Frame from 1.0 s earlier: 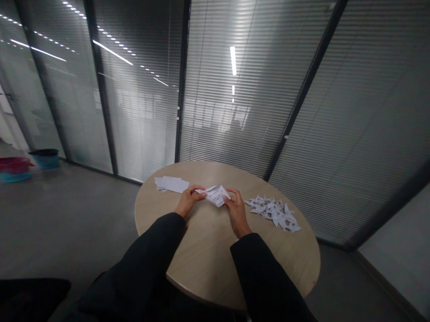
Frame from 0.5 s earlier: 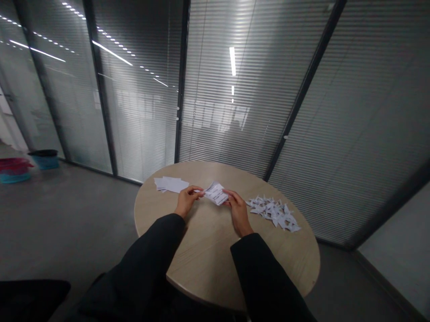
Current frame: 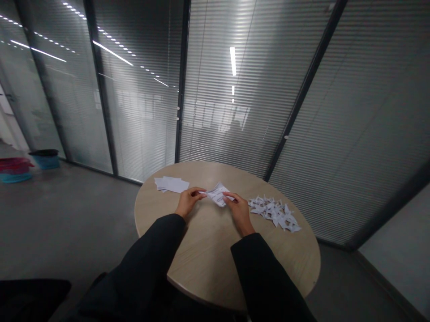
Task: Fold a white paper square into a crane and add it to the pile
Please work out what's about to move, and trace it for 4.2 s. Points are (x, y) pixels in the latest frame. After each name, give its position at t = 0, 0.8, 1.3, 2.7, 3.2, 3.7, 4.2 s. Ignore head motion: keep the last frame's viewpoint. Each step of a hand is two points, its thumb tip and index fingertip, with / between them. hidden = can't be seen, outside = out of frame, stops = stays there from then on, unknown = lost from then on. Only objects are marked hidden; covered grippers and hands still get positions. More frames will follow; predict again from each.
white printed origami paper: (218, 195) (218, 194) (215, 195) (210, 211) (213, 212) (209, 201) (209, 198)
right hand: (223, 197)/(222, 194) (229, 194)/(228, 193) (227, 196)/(226, 195) (206, 212)/(208, 215) (208, 211)/(208, 214) (209, 215)/(208, 217) (213, 205)/(215, 201)

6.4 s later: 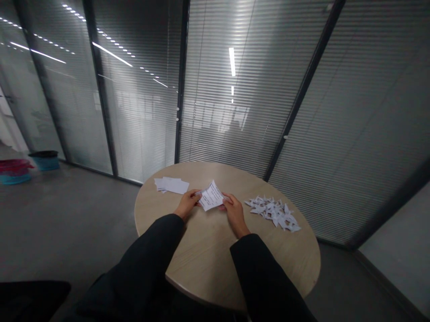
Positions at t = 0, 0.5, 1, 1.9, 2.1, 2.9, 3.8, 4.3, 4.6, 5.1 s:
right hand: (222, 199)/(221, 193) (213, 207)/(211, 198) (213, 203)/(212, 202) (217, 200)/(217, 200) (216, 201)/(216, 201) (211, 205)/(219, 190) (208, 205)/(205, 204) (217, 202)/(217, 201) (219, 203)/(217, 199) (216, 201)/(217, 194)

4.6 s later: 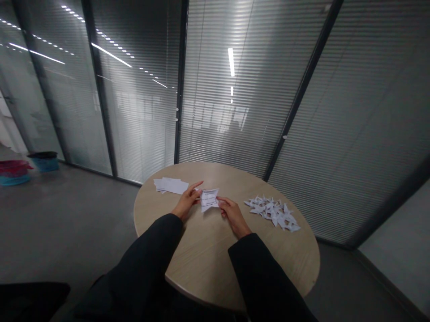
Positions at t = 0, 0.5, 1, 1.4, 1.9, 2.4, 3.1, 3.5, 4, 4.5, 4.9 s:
left hand: (202, 190)/(201, 182) (200, 189)/(200, 187) (206, 196)/(206, 189) (204, 194)/(204, 192) (201, 191)/(200, 191) (200, 190)/(200, 191) (202, 191)/(201, 192) stops
right hand: (218, 203)/(217, 199) (216, 201)/(216, 194) (222, 197)/(222, 192) (221, 197)/(221, 195) (222, 198)/(223, 197) (221, 198)/(222, 196) (219, 200)/(219, 197) (219, 200)/(219, 199) (217, 201)/(217, 201) stops

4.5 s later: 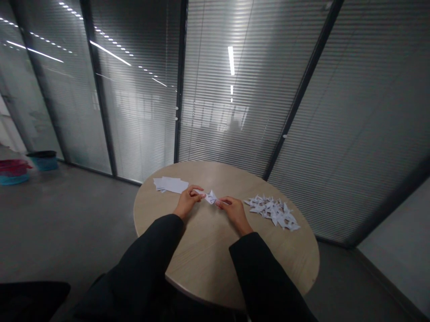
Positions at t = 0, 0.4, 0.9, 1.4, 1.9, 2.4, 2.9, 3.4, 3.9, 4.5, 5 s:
left hand: (206, 195)/(203, 190) (201, 189)/(203, 191) (195, 184)/(203, 187) (208, 198)/(206, 193) (207, 197)/(207, 193) (204, 191)/(207, 189) (205, 192)/(208, 192) (206, 198)/(207, 185) (206, 196)/(206, 192) stops
right hand: (216, 201)/(217, 202) (216, 202)/(217, 202) (218, 201)/(218, 201) (221, 196)/(218, 196) (221, 197)/(220, 192) (223, 196)/(220, 190) (224, 195)/(222, 191) (223, 196)/(221, 192) (222, 196)/(221, 192) (224, 196)/(223, 192) (226, 196)/(225, 191)

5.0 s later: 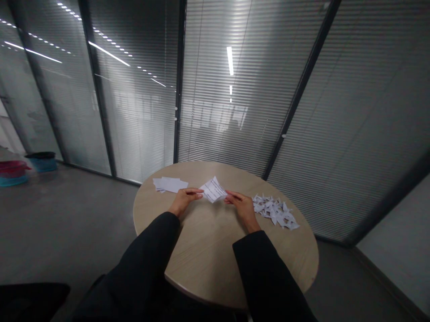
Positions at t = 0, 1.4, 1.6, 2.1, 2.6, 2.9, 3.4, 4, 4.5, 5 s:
white printed origami paper: (213, 191) (211, 193) (212, 193) (212, 193) (212, 195) (212, 194) (213, 195) (213, 196) (213, 202) (213, 199)
left hand: (203, 196)/(203, 191) (207, 198)/(206, 187) (207, 199)/(203, 182) (207, 197)/(206, 187) (209, 199)/(210, 190) (207, 197)/(208, 185) (209, 200)/(210, 189) (205, 192)/(210, 191) (207, 196)/(207, 190) (208, 195)/(204, 193)

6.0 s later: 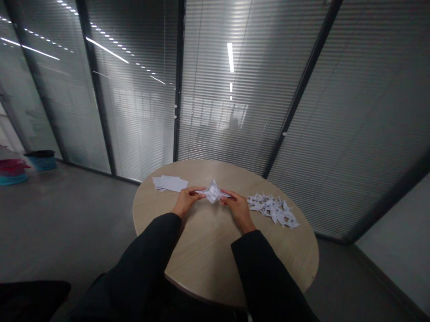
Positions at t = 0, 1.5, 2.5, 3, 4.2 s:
left hand: (207, 196)/(206, 189) (200, 187)/(202, 188) (197, 183)/(200, 188) (199, 186)/(201, 188) (206, 193)/(205, 194)
right hand: (220, 196)/(221, 190) (215, 203)/(214, 204) stops

